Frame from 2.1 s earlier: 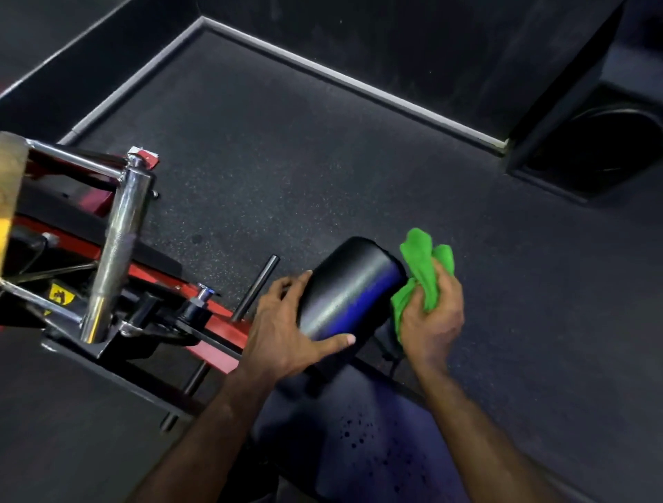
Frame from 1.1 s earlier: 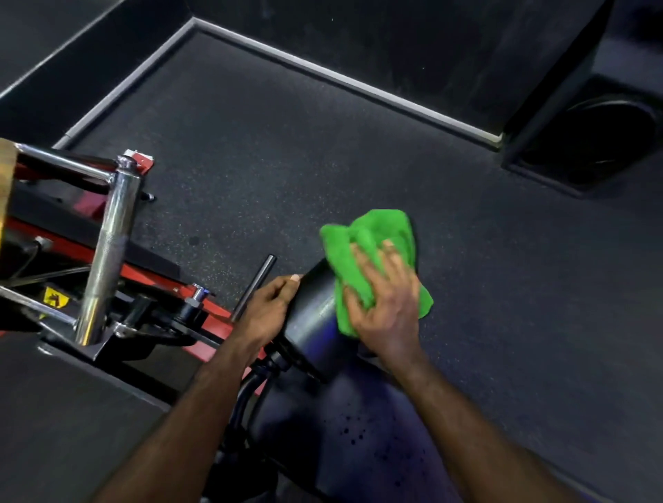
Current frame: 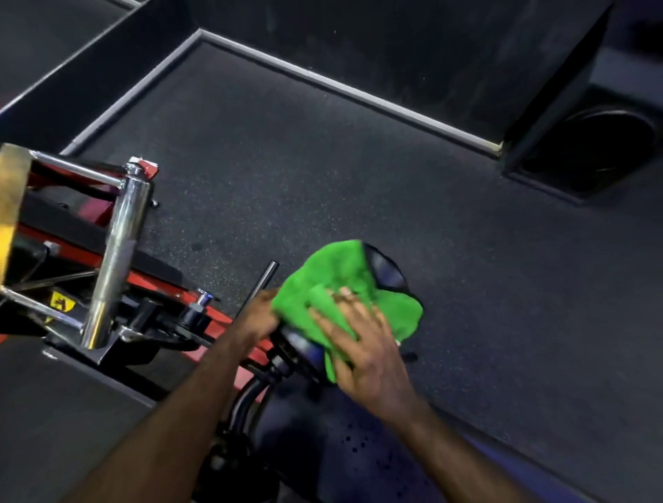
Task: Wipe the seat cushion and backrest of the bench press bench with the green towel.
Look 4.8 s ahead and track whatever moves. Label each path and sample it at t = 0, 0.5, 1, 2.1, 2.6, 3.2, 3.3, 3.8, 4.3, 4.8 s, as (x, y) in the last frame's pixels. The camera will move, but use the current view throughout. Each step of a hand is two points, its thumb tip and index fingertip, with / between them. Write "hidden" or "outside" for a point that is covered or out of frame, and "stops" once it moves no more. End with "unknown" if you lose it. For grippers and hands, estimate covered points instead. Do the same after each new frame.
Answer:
green towel with dark backing: (344, 296) (389, 278) (355, 297) (379, 302) (427, 316) (399, 346) (392, 357) (349, 485) outside outside
left hand: (293, 295)/(301, 302) (294, 287)/(293, 302) (317, 286)/(317, 295) (351, 319)/(312, 296) (328, 289)/(312, 293) (285, 363)/(277, 332) (268, 387)/(270, 367) outside/(153, 499) outside outside
right hand: (332, 342)/(315, 301) (368, 300)/(384, 261) (346, 335)/(339, 290) (350, 335)/(361, 296) (417, 333)/(441, 308) (393, 372)/(414, 336) (384, 382)/(407, 346) outside/(366, 466) outside outside

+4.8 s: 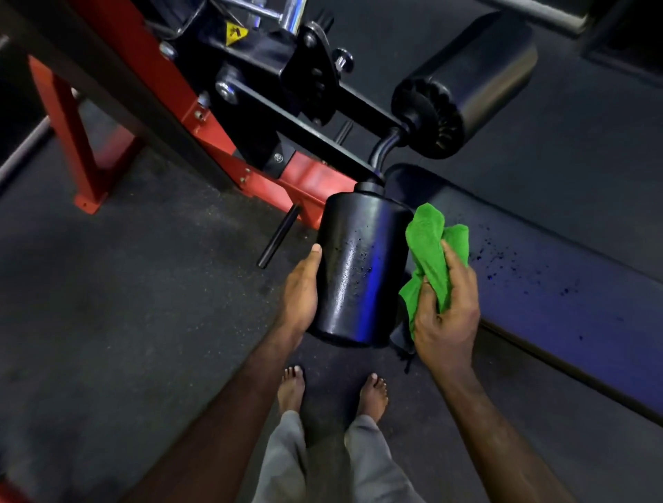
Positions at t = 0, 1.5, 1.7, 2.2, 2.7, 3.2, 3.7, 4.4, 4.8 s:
green towel with dark backing: (432, 259) (405, 246) (410, 266) (416, 249) (393, 259) (404, 249) (410, 234) (428, 261) (442, 268)
left hand: (315, 245)/(324, 251) (337, 252)/(346, 266) (359, 259)/(332, 246) (339, 265)/(344, 264) (342, 259)/(335, 241) (363, 278)/(317, 234) (332, 260)/(324, 246) (361, 264)/(332, 236) (329, 260)/(326, 236)
right hand: (430, 286)/(445, 245) (389, 259)/(420, 228) (400, 279)/(422, 250) (406, 252)/(430, 229) (373, 279)/(397, 234) (392, 267)/(412, 232) (400, 241)/(423, 215) (427, 277)/(443, 250) (447, 282)/(464, 259)

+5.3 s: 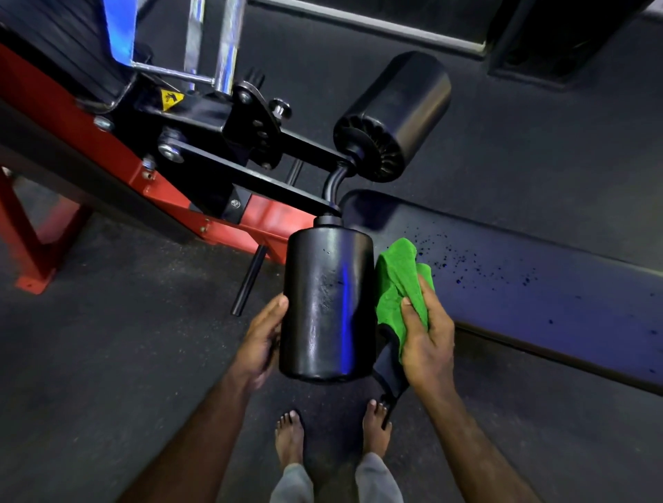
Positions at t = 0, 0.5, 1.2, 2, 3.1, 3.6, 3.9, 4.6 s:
green towel with dark backing: (402, 288) (368, 257) (343, 237) (368, 261) (379, 260) (358, 262) (359, 253) (370, 260)
left hand: (299, 299)/(305, 298) (296, 296)/(307, 293) (285, 302)/(292, 286) (312, 300)/(291, 268) (336, 293)/(319, 279) (307, 273)/(307, 276) (319, 271)/(319, 272) (333, 268)/(309, 267)
right hand: (403, 303)/(415, 273) (364, 266)/(381, 228) (322, 254)/(334, 212) (345, 249)/(368, 243) (365, 254)/(380, 238) (328, 270)/(360, 222) (338, 260)/(379, 215) (358, 252)/(376, 237)

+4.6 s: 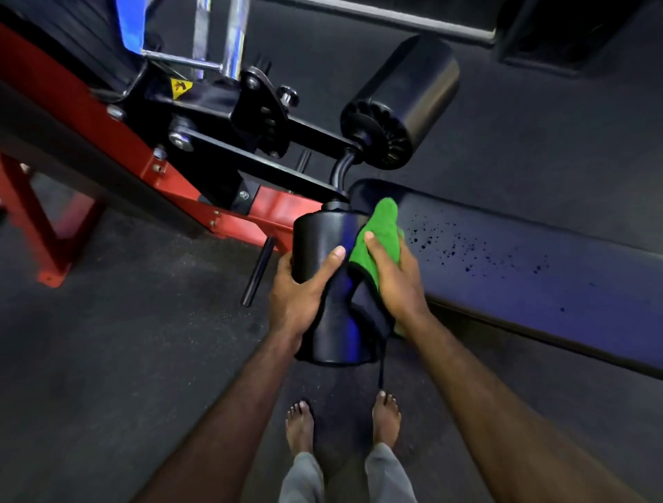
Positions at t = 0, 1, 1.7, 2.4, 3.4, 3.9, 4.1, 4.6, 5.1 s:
green towel with dark backing: (377, 244) (388, 330) (377, 309) (384, 319) (454, 384) (544, 388) (612, 386) outside outside
left hand: (340, 251)/(316, 252) (309, 267)/(302, 271) (308, 277)/(318, 285) (307, 263)/(299, 266) (427, 331)/(425, 296) (499, 351)/(496, 323) (573, 360)/(558, 331) (634, 346)/(623, 327) outside/(657, 308)
right hand: (364, 235)/(382, 222) (381, 281)/(363, 290) (375, 272)/(366, 278) (384, 274)/(372, 280) (482, 368)/(472, 370) (566, 365)/(550, 362) (634, 366)/(612, 362) outside outside

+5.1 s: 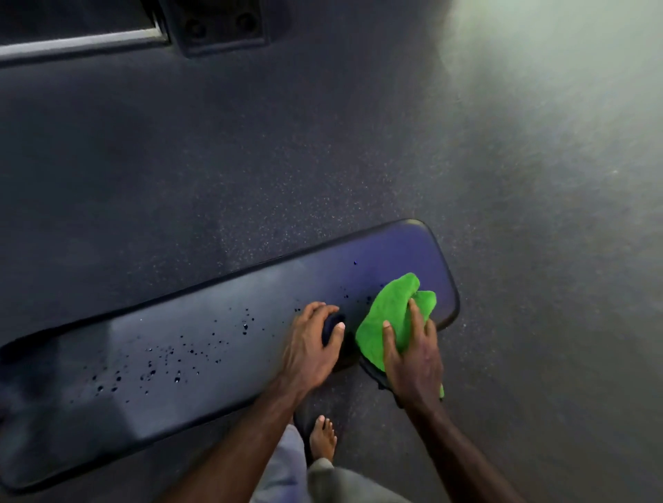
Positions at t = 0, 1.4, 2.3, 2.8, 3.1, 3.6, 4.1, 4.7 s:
green towel with dark backing: (395, 324) (385, 268) (402, 246) (385, 264) (405, 247) (384, 284) (425, 300) (417, 255)
left hand: (340, 321)/(336, 309) (325, 256)/(316, 236) stops
right hand: (386, 322)/(413, 300) (356, 266)/(359, 231) (384, 247)/(382, 215) (357, 265)/(359, 232) (379, 241)/(392, 213) (366, 300)/(352, 266) (407, 296)/(431, 276) (397, 254)/(416, 223)

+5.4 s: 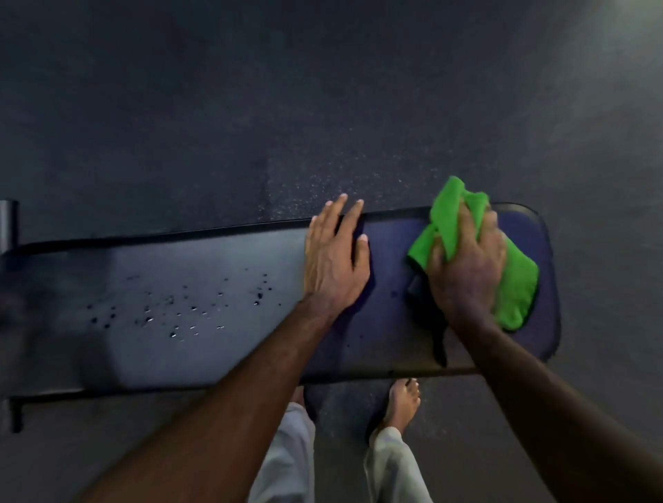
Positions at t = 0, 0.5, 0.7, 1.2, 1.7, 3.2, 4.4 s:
green towel with dark backing: (473, 254) (352, 309) (396, 273) (313, 323) (380, 273) (487, 318) (267, 313)
left hand: (359, 237)/(353, 202) (207, 273)/(192, 245) (213, 276)/(196, 248) (212, 282)/(200, 253) (270, 272)/(261, 243) (347, 265)/(337, 238) (163, 356)/(120, 352)
right hand: (439, 247)/(469, 207) (318, 329)/(305, 281) (363, 270)/(382, 224) (283, 349)/(264, 300) (351, 286)/(345, 239) (451, 318)/(471, 273) (223, 340)/(208, 293)

